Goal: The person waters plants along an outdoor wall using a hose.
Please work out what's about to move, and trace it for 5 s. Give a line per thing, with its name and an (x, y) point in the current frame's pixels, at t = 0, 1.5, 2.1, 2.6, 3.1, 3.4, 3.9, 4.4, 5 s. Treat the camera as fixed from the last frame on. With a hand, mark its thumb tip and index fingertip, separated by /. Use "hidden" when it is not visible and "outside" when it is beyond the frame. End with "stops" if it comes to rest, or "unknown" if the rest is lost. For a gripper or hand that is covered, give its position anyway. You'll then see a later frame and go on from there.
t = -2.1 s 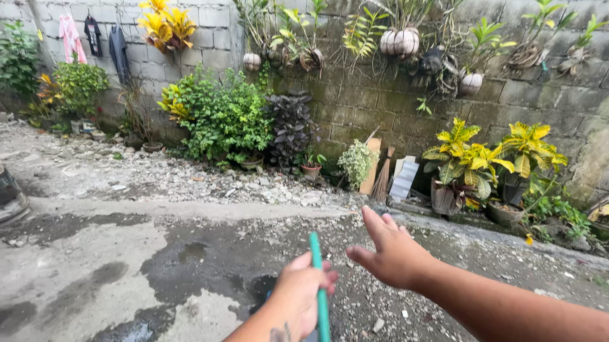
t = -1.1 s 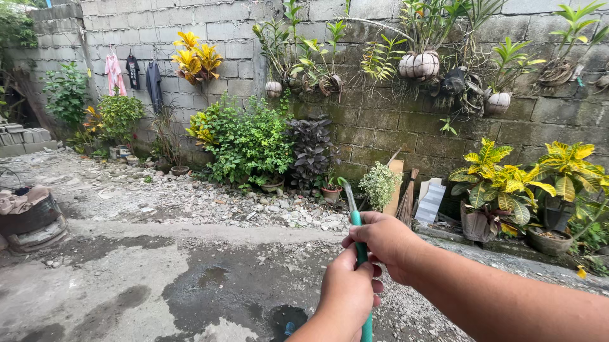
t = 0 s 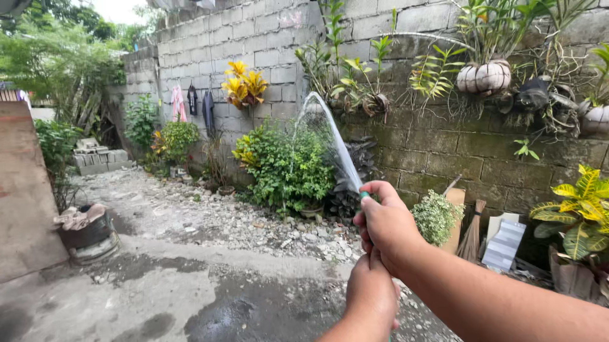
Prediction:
green garden hose: (365, 199) (324, 206) (332, 206) (335, 217) (343, 219) (347, 218) (348, 209) (364, 267) (364, 266)
left hand: (373, 244)/(392, 262) (337, 240)/(350, 258) (344, 243)/(359, 264) (347, 250)/(360, 272) (352, 252)/(370, 271) (355, 254)/(370, 277) (357, 247)/(374, 271) (351, 201)/(370, 218) (358, 178)/(374, 216)
right hand: (363, 200)/(359, 191) (321, 206)/(319, 203) (329, 208)/(326, 205) (333, 219)/(329, 217) (341, 220)/(337, 219) (344, 219)/(340, 216) (346, 211)/(342, 209) (356, 185)/(353, 180) (367, 157)/(367, 154)

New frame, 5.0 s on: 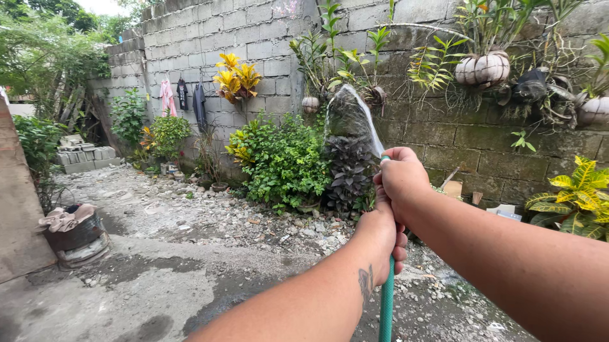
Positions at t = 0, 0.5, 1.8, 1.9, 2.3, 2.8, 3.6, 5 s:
green garden hose: (387, 285) (398, 301) (391, 319) (389, 319) (381, 317) (322, 205) (330, 211) (297, 313)
left hand: (378, 185)/(398, 228) (387, 186)/(409, 230) (365, 208)/(388, 246) (357, 209)/(384, 246) (335, 221)/(366, 253) (331, 225)/(363, 257) (335, 229)/(367, 263) (255, 216)/(291, 250)
right hand: (383, 160)/(381, 157) (397, 152)/(392, 149) (361, 176)/(356, 172) (355, 178)/(349, 177) (329, 195)/(324, 193) (324, 196)/(319, 195) (328, 201)/(323, 200) (260, 187)/(256, 185)

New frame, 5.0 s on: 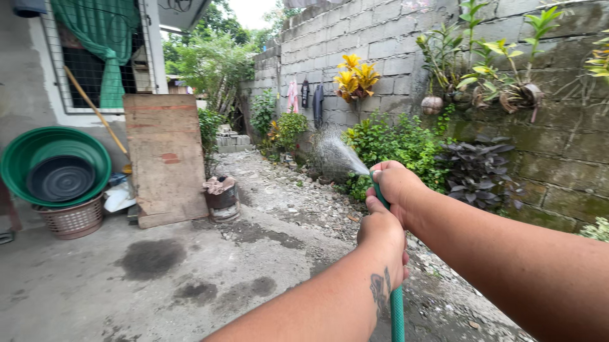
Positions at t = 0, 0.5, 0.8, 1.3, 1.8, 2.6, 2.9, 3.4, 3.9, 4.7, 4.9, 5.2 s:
green garden hose: (396, 294) (372, 293) (375, 293) (394, 248) (403, 243) (489, 280) (485, 278) (487, 283) (458, 290) (504, 258) (504, 261) (494, 262)
left hand: (369, 196)/(400, 233) (347, 192)/(374, 223) (353, 196)/(379, 225) (358, 187)/(383, 190) (355, 129)/(361, 140) (317, 229)/(318, 231) (403, 224)/(407, 220) (479, 255)/(485, 266) (455, 262)/(468, 278) (499, 263)/(511, 282) (500, 267)/(511, 283) (491, 266)/(504, 283)
right hand: (374, 174)/(370, 171) (352, 170)/(348, 168) (358, 169)/(353, 167) (372, 172)/(368, 171) (386, 169)/(381, 166) (477, 212)/(473, 211) (479, 211)/(472, 208) (476, 217)/(471, 212) (460, 214)/(457, 209) (500, 203)/(499, 203) (500, 203)/(498, 204) (488, 205)/(487, 204)

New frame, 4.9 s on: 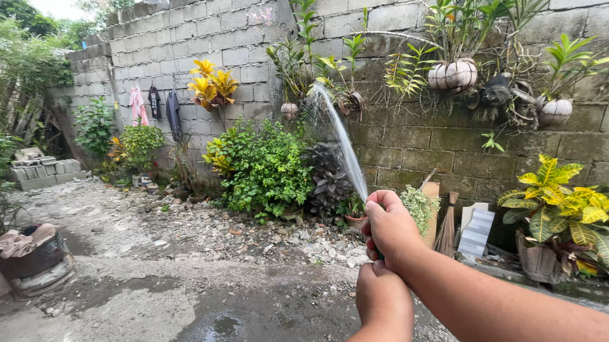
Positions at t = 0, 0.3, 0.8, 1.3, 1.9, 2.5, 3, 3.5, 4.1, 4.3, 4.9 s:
green garden hose: (380, 255) (373, 258) (362, 263) (357, 269) (359, 272) (362, 274) (363, 276) stops
left hand: (378, 261)/(387, 271) (371, 263)/(382, 273) (360, 269)/(369, 277) (355, 275)/(365, 284) (357, 277)/(366, 286) (360, 280)/(369, 288) (362, 281)/(371, 290) stops
right hand: (368, 204)/(367, 205) (360, 208)/(359, 207) (349, 213)/(348, 215) (345, 220)/(344, 221) (349, 220)/(347, 221) (353, 221)/(352, 222) (353, 222)/(351, 223) (356, 224)/(354, 225) stops

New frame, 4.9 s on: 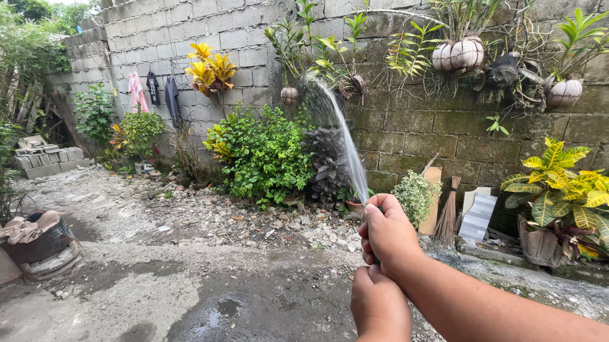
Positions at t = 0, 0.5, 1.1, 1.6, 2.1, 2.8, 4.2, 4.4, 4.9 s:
green garden hose: (375, 260) (378, 259) (385, 262) (380, 268) (393, 268) (422, 253) (359, 230) (354, 232) (366, 296)
left hand: (373, 266)/(381, 276) (375, 264)/(383, 271) (382, 267)/(391, 277) (378, 274)/(388, 283) (391, 273)/(401, 282) (421, 257)/(426, 261) (354, 234)/(372, 254) (348, 235)/(369, 253) (345, 213)/(358, 238)
right hand: (367, 206)/(366, 209) (372, 205)/(371, 208) (374, 208)/(373, 210) (373, 210)/(373, 212) (385, 213)/(383, 214) (413, 205)/(410, 206) (352, 215)/(352, 215) (350, 218)/(350, 218) (345, 205)/(346, 204)

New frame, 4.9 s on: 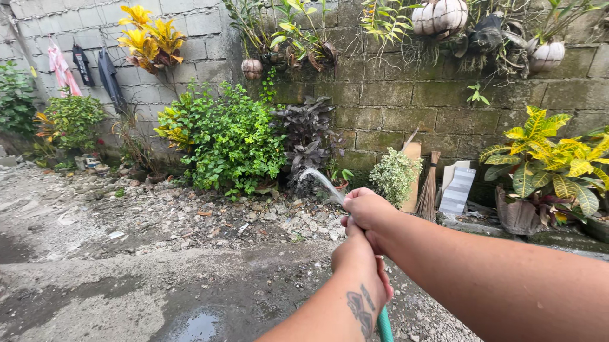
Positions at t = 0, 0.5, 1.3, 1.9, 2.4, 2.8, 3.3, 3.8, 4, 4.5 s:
green garden hose: (383, 323) (386, 319) (405, 323) (420, 329) (423, 331) (376, 224) hidden hidden hidden hidden
left hand: (348, 218)/(370, 252) (355, 207)/(381, 244) (369, 219)/(395, 256) (366, 221)/(399, 254) (368, 228)/(406, 257) (380, 228)/(421, 260) (409, 225)/(444, 255) (449, 206)/(476, 245) (461, 205)/(490, 244) (506, 212)/(542, 260)
right hand: (343, 204)/(344, 201) (353, 195)/(352, 195) (368, 201)/(367, 201) (357, 205)/(354, 206) (357, 209)/(356, 209) (368, 211)/(367, 212) (408, 205)/(406, 206) (463, 176)/(460, 177) (475, 175)/(474, 176) (518, 183)/(515, 183)

